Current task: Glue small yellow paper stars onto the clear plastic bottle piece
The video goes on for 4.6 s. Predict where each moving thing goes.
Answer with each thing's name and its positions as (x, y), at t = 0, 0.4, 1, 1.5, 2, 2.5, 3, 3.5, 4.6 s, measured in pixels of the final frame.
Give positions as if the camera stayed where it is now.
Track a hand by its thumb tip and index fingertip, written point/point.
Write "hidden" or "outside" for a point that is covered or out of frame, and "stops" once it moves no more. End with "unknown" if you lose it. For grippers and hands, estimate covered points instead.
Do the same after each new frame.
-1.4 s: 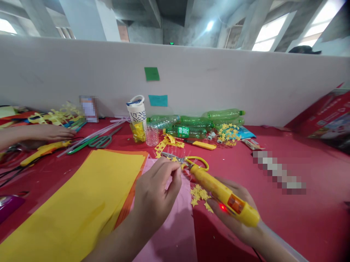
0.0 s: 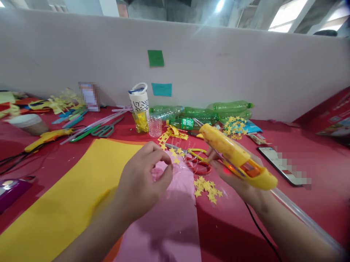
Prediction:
yellow hot glue gun: (234, 156) (217, 165) (202, 172) (210, 172) (203, 172) (228, 180) (221, 192) (216, 189) (239, 165)
small yellow paper star: hidden (194, 172) (185, 174) (189, 173) (186, 174) (184, 174) (183, 173) (182, 173) (180, 168)
left hand: (170, 165)/(172, 166) (178, 174)/(178, 169) (179, 177)/(184, 171) (178, 177)/(180, 172) (181, 176)/(185, 175) (179, 177)/(183, 176) (178, 176)/(182, 176) (177, 174)/(181, 176) (165, 171)/(170, 168)
right hand: (212, 160)/(211, 160) (201, 171)/(197, 169) (191, 177)/(191, 177) (195, 174)/(197, 176) (193, 175)/(193, 177) (200, 175)/(201, 174) (199, 184)/(195, 182) (198, 182)/(192, 180) (213, 164)/(211, 161)

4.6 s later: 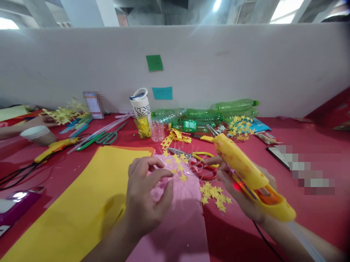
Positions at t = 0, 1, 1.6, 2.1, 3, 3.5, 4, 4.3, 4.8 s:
yellow hot glue gun: (247, 172) (239, 145) (229, 157) (258, 160) stops
clear fringed plastic bottle piece: (176, 167) (177, 164) (177, 164) (177, 164) (176, 163) (183, 141) (179, 139) (176, 140) (180, 143)
small yellow paper star: (183, 178) (189, 179) (189, 179) (189, 179) (170, 177) (176, 138) (168, 141) (158, 140) (164, 144)
left hand: (168, 180)/(173, 176) (152, 157)/(150, 153) (163, 174)/(164, 168) (159, 164)/(158, 152) (173, 184)/(170, 171) (173, 168)/(175, 154) (186, 157)/(179, 149) (185, 158)/(181, 151) (188, 160)/(183, 154)
right hand: (219, 171)/(216, 168) (234, 159)/(231, 154) (232, 157)/(226, 151) (216, 182)/(211, 183) (195, 168)/(192, 166) (217, 150)/(211, 154) (208, 168)/(202, 164) (243, 154)/(236, 146) (201, 159)/(206, 162)

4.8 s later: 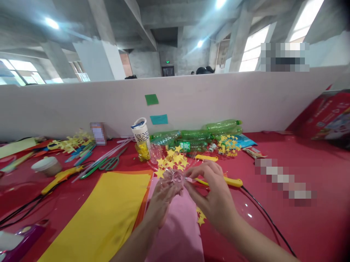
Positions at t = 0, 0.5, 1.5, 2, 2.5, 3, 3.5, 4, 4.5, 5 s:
clear fringed plastic bottle piece: (174, 167) (172, 166) (171, 171) (172, 176) (171, 173) (169, 167) (172, 182) stops
small yellow paper star: (160, 173) (157, 166) (154, 179) (154, 185) (155, 181) (152, 174) hidden hidden hidden hidden
left hand: (181, 182)/(177, 177) (181, 183)/(178, 176) (177, 187)/(174, 179) (183, 189)/(180, 186) (180, 187)/(178, 184) (179, 184)/(177, 176) (169, 200)/(167, 183) (159, 197)/(155, 179) (149, 189)/(147, 177) (210, 261)/outside
right hand: (189, 181)/(192, 183) (185, 188)/(179, 191) (183, 191)/(179, 190) (187, 185)/(187, 194) (184, 190)/(180, 193) (199, 166)/(200, 152) (191, 183)/(188, 180) (192, 181)/(194, 176) (210, 217)/(210, 218) (207, 218)/(209, 224)

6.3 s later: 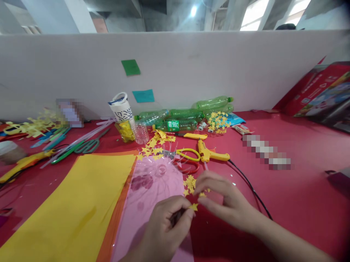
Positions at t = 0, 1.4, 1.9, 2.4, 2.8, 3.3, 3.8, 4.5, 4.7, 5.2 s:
yellow hot glue gun: (209, 154) hidden hidden (207, 181) (207, 181) (207, 182) (207, 161) stops
small yellow paper star: (194, 207) (163, 173) (163, 173) (162, 173) (163, 173) (162, 172) (166, 176) (173, 189) (173, 188) (166, 168)
left hand: (190, 208)/(189, 225) (162, 176)/(166, 185) (161, 176)/(165, 186) (161, 175)/(166, 185) (161, 174)/(166, 184) (161, 175)/(165, 185) (166, 177)/(169, 188) (171, 189)/(170, 201) (172, 191)/(169, 202) (154, 171)/(157, 167)

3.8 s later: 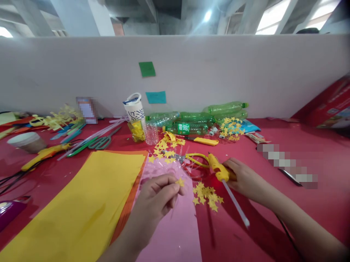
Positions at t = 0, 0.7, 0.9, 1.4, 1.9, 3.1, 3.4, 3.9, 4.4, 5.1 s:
small yellow paper star: (180, 182) (188, 197) (188, 197) (181, 173) (174, 176) (177, 178) (176, 175) (172, 172) (172, 168) (171, 167)
left hand: (179, 183)/(183, 195) (186, 197)/(185, 210) (187, 200)/(183, 211) (167, 175)/(169, 171) (170, 175)/(174, 175) (170, 180)/(176, 178) (169, 177)/(174, 178) (170, 176)/(173, 178) (168, 175)/(170, 172) (145, 160)/(144, 166)
right hand: (230, 178)/(223, 171) (202, 199)/(196, 199) (198, 199)/(190, 203) (191, 173)/(185, 175) (181, 175)/(177, 177) (182, 175)/(178, 177) (185, 171)/(178, 167) (182, 177)/(172, 172) (190, 168)/(181, 163) (196, 156)/(196, 159)

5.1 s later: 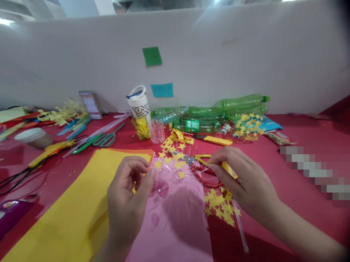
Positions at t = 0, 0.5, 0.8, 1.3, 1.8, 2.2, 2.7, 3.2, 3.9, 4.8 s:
clear fringed plastic bottle piece: (173, 167) (173, 167) (173, 167) (173, 167) (178, 167) (182, 175) (179, 178) (178, 172) (187, 156) (188, 160)
left hand: (150, 168)/(149, 176) (140, 163)/(138, 184) (138, 155)/(139, 159) (142, 153)/(142, 156) (162, 178)/(155, 152) (128, 177)/(123, 176) (145, 187)/(147, 179) (171, 186)/(173, 174) (191, 177)/(186, 165) unknown
right hand: (212, 165)/(213, 169) (214, 166)/(229, 183) (213, 168)/(212, 169) (212, 171)/(213, 173) (204, 170)/(197, 164) (210, 178)/(210, 186) (211, 190)/(216, 198) (205, 184)/(204, 183) (212, 167)/(211, 173) (203, 185)/(196, 181)

